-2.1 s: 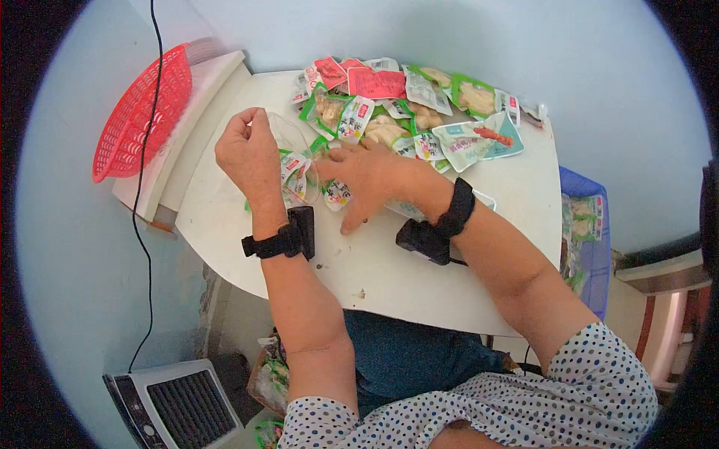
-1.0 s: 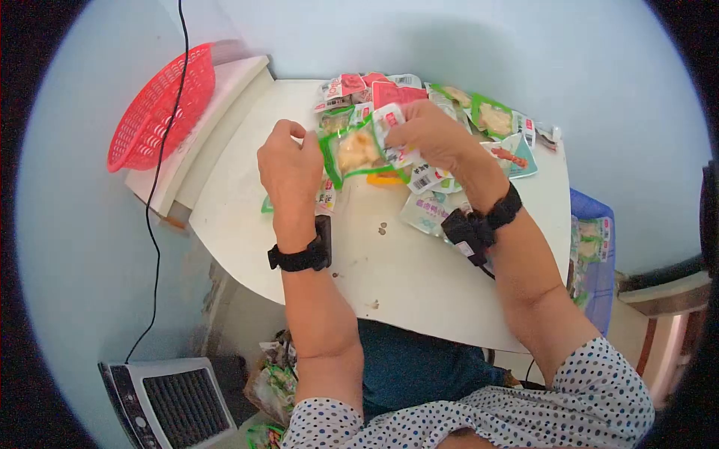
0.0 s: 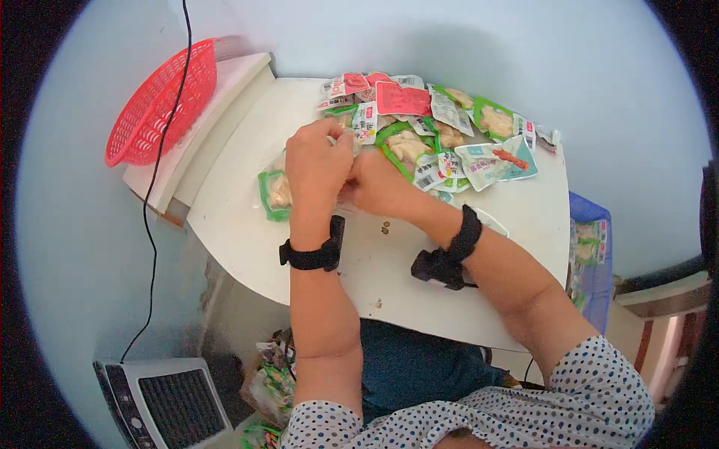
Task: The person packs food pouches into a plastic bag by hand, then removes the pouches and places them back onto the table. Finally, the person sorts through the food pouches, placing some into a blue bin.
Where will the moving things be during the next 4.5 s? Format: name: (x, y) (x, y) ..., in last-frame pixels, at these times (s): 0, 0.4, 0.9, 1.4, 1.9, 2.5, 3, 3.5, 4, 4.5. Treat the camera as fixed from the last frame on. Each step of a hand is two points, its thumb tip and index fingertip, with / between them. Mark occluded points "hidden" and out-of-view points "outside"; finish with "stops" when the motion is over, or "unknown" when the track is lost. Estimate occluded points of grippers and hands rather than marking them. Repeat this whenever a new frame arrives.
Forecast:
clear zip plastic bag: (288, 183) (330, 184) (336, 184) (329, 185) (283, 189) (283, 186) (299, 173) (354, 165) (345, 168) (433, 299)
green-edged food pouch: (283, 189) (305, 191) (310, 192) (306, 193) (284, 197) (283, 198) (293, 189) (328, 191) (326, 187) hidden
green-edged food pouch: (353, 120) (353, 123) (375, 120) (376, 134) (385, 149) (356, 144) (300, 152) (322, 150) (345, 147) hidden
left hand: (349, 135)/(336, 135) (342, 134)/(329, 136) (343, 136)/(333, 141) (334, 131)/(325, 136) (329, 128)/(323, 132) (334, 125)/(331, 129) (382, 136)/(375, 130) (356, 112)/(352, 117) (397, 229)/(389, 205) (309, 349)/(297, 355)
right hand: (342, 191)/(333, 184) (369, 140)/(365, 131) (394, 116)/(397, 114) (398, 116)/(395, 112) (415, 103)/(416, 104) (369, 142)/(361, 130) (348, 151)/(345, 141) (397, 134)/(401, 130) (385, 133)/(384, 128) (476, 189)/(470, 178)

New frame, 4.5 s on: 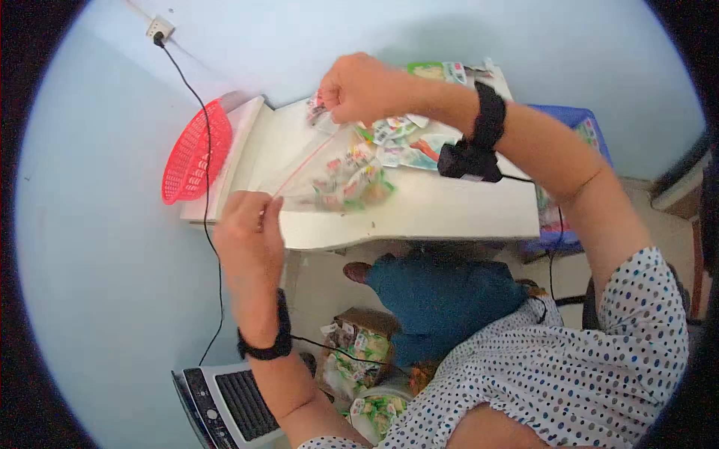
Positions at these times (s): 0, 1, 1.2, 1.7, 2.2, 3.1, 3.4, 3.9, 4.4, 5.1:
clear zip plastic bag: (337, 174) (438, 296) (435, 299) (449, 287) (431, 283) (451, 286) (461, 288) (443, 278) (429, 295) (433, 295)
left hand: (273, 202)/(267, 203) (399, 338)/(393, 335) (413, 342)/(398, 330) (449, 299)/(444, 295) (464, 300)/(459, 295) (461, 303)/(456, 297) (455, 296)/(453, 290) (442, 287)/(442, 282) (406, 307)/(400, 284) (426, 318)/(415, 279)
right hand: (341, 115)/(341, 112) (463, 258)/(468, 254) (455, 269)/(461, 267) (458, 266)/(456, 264) (460, 279)/(490, 280) (487, 279)/(493, 267) (488, 278)/(493, 268) (469, 269)/(460, 263) (464, 272)/(451, 271) (453, 253)/(444, 253)

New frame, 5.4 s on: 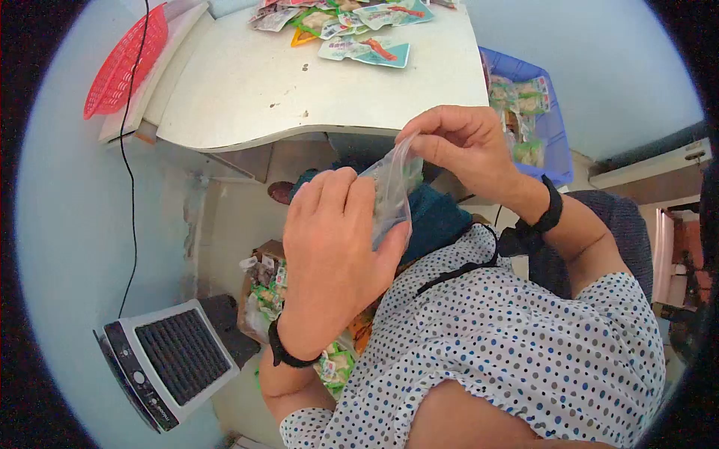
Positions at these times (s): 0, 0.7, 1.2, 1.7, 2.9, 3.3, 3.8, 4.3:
clear zip plastic bag: (390, 196) (387, 194) (393, 191) (389, 202) (378, 203) (376, 206) (379, 201) (376, 206)
left hand: (387, 226)/(372, 191) (386, 216)/(366, 183) (363, 200)/(366, 191) (351, 200)/(351, 202) (362, 213)/(352, 195) (337, 237)/(327, 234) (341, 218)/(322, 197) (321, 229)/(327, 231)
right hand: (415, 143)/(402, 142) (412, 143)/(400, 143) (415, 150)/(405, 149) (420, 168)/(413, 165) (397, 178)/(387, 181) (411, 167)/(401, 173) (405, 159)/(394, 172) (414, 203)/(391, 180)

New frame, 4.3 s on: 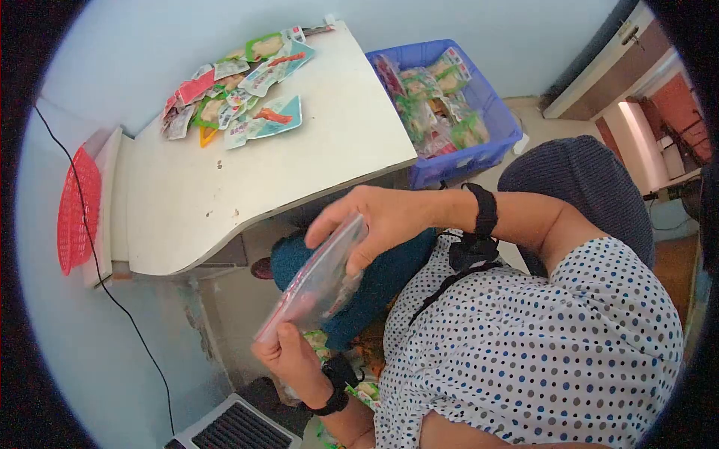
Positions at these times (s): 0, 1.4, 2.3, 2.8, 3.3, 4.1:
clear zip plastic bag: (318, 283) (337, 288) (344, 288) (386, 180) (425, 103) (430, 125)
left hand: (282, 320)/(292, 317) (293, 300)/(289, 292) (355, 293)/(334, 279) (333, 240)/(313, 217) (255, 160)/(255, 169) (253, 167)/(253, 173)
right hand: (345, 271)/(319, 255) (373, 269)/(342, 269) (378, 279)/(343, 268) (401, 167)/(382, 147) (453, 110)/(453, 101) (446, 167)/(441, 159)

